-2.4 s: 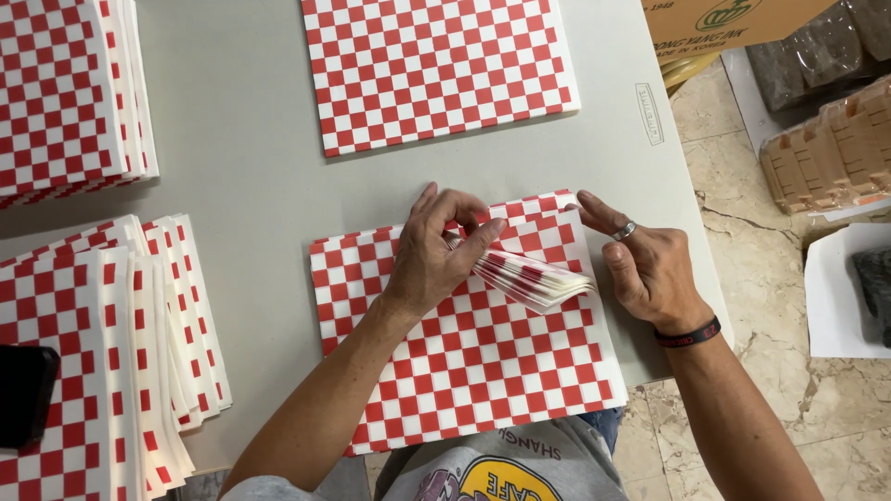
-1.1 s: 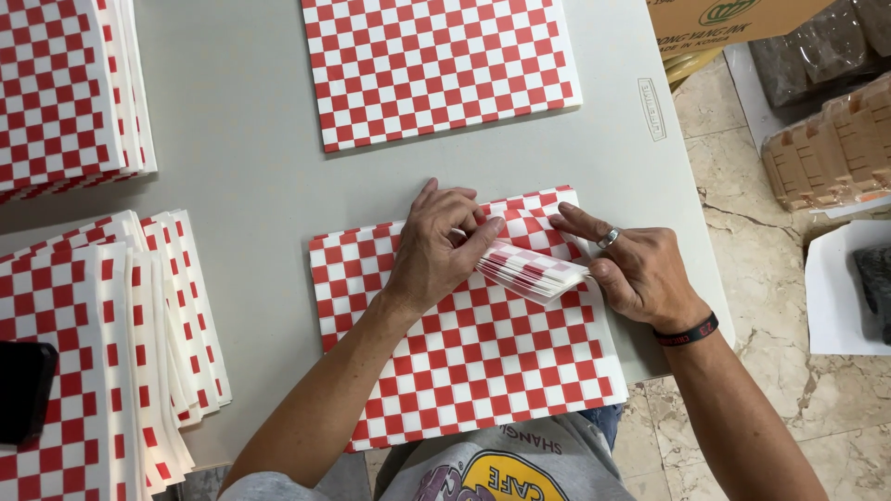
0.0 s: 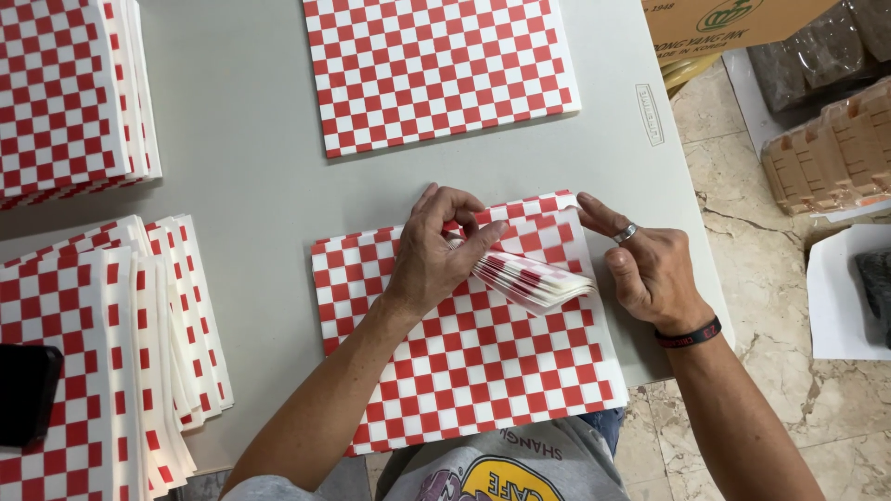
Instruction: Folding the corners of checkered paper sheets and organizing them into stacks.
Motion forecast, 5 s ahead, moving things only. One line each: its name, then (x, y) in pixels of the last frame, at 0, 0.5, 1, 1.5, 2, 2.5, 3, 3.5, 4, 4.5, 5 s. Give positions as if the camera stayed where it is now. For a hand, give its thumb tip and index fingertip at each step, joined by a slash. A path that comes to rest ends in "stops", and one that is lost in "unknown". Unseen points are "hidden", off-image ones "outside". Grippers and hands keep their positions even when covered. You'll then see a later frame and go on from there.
left hand: (502, 227)/(480, 224) (501, 227)/(479, 249) (502, 227)/(478, 249) (504, 229)/(484, 227) (503, 229)/(478, 252) (504, 222)/(480, 251) (501, 221)/(482, 230) (501, 226)/(478, 245) (501, 225)/(479, 248) (504, 225)/(482, 230) (503, 228)/(478, 247)
right hand: (614, 254)/(582, 198) (598, 260)/(567, 209) (600, 250)/(573, 198) (621, 248)/(588, 194) (595, 263)/(564, 210) (602, 250)/(574, 199) (616, 248)/(584, 195) (597, 261)/(567, 209) (601, 250)/(572, 199) (611, 251)/(579, 197) (597, 261)/(566, 209)

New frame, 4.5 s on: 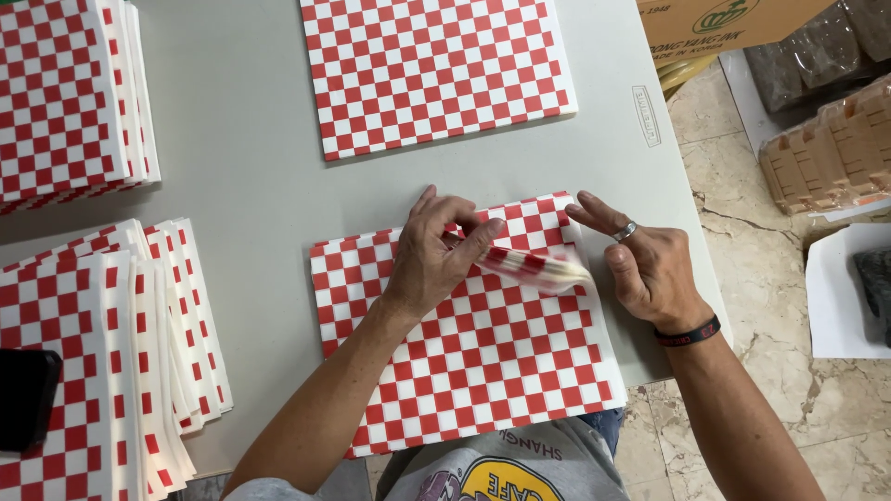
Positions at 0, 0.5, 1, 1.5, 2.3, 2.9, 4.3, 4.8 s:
left hand: (501, 227)/(480, 231) (500, 229)/(476, 249) (500, 227)/(475, 252) (499, 225)/(480, 230) (498, 228)/(479, 221) (498, 230)/(478, 245) stops
right hand: (609, 251)/(576, 198) (594, 262)/(564, 210) (600, 250)/(573, 199) (609, 252)/(579, 198) (607, 257)/(576, 206) (603, 263)/(571, 211) (594, 261)/(562, 210) (598, 251)/(568, 201)

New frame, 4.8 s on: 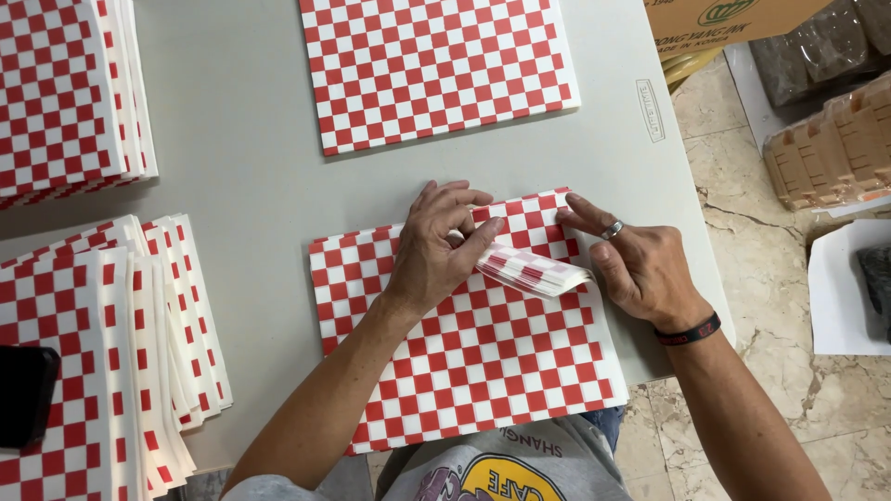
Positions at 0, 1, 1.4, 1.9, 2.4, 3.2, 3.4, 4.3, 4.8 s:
left hand: (501, 224)/(478, 245) (500, 228)/(478, 244) (500, 228)/(477, 247) (500, 231)/(476, 245) (503, 229)/(485, 233) (504, 230)/(479, 236) (502, 225)/(478, 244) (503, 224)/(473, 249) (502, 222)/(481, 219)
right hand: (601, 248)/(570, 197) (592, 246)/(566, 194) (569, 235)/(544, 204) (594, 241)/(560, 194) (617, 228)/(582, 180) (608, 235)/(572, 184) (614, 226)/(580, 181) (600, 231)/(566, 182) (610, 233)/(578, 183)

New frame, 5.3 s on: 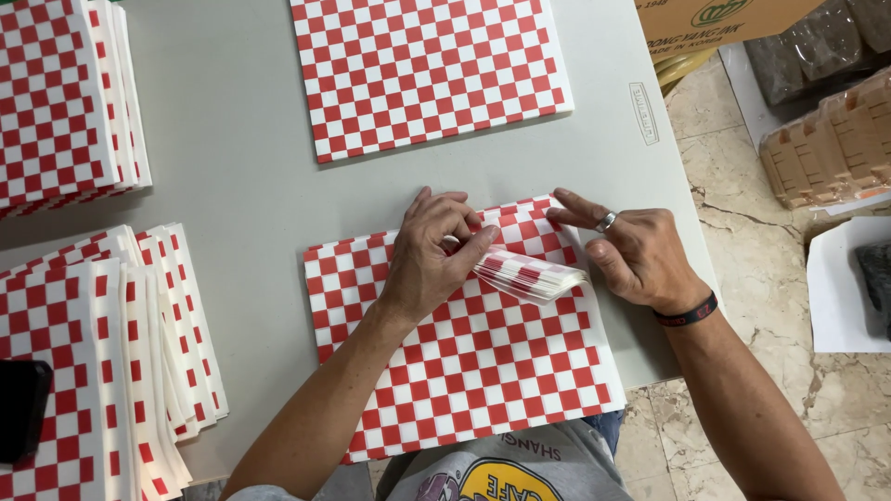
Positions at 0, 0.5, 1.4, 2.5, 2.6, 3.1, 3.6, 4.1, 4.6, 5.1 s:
left hand: (494, 234)/(470, 253) (499, 236)/(482, 228) (493, 234)/(474, 247) (493, 227)/(467, 255) (495, 228)/(470, 253) (497, 233)/(473, 221) (498, 230)/(477, 253) (499, 230)/(472, 253) (494, 231)/(470, 227) (497, 229)/(472, 251)
right hand: (593, 247)/(561, 190) (625, 233)/(589, 177) (614, 239)/(578, 184) (604, 236)/(570, 187) (598, 237)/(564, 186) (612, 237)/(578, 184) (590, 246)/(557, 193) (602, 234)/(567, 185) (605, 247)/(571, 188) (585, 248)/(555, 195)

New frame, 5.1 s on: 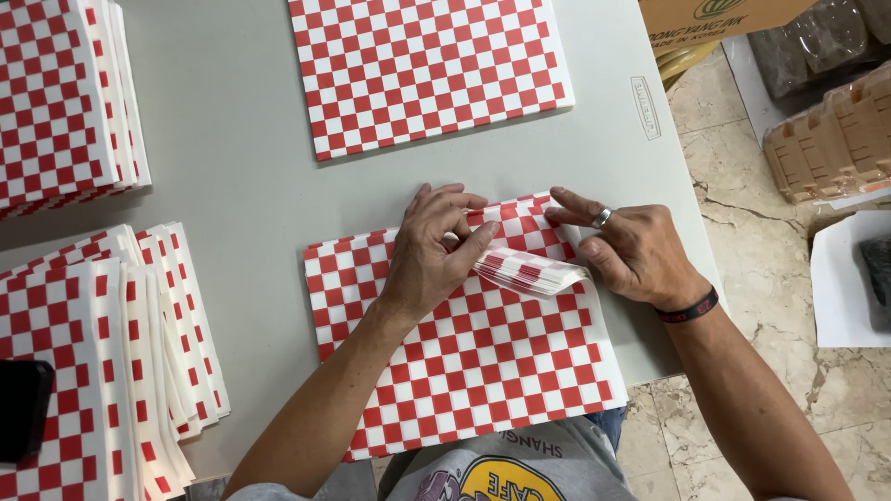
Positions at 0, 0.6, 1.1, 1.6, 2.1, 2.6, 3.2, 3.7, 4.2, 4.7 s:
left hand: (496, 226)/(472, 249) (498, 228)/(471, 249) (495, 229)/(474, 246) (494, 229)/(472, 249) (496, 223)/(476, 244) (496, 224)/(476, 244) (495, 227)/(478, 246) (497, 226)/(479, 245) (495, 226)/(477, 229) (498, 230)/(473, 250)
right hand: (585, 245)/(555, 192) (593, 239)/(563, 186) (609, 232)/(574, 185) (598, 243)/(568, 190) (588, 240)/(556, 189) (596, 232)/(565, 184) (584, 241)/(555, 197) (592, 242)/(563, 198) (627, 231)/(585, 180) (582, 244)/(552, 194)

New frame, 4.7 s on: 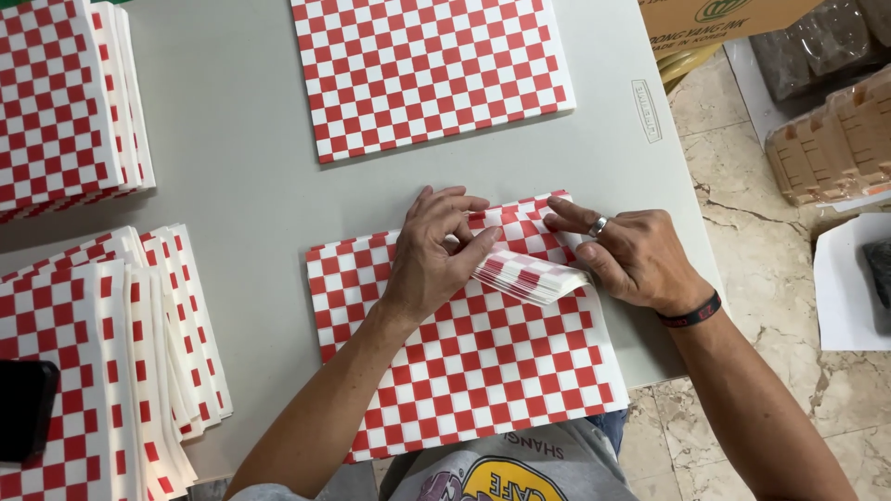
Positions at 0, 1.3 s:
left hand: (499, 232)/(474, 252) (500, 231)/(478, 228)
right hand: (583, 246)/(552, 196) (619, 235)/(581, 188)

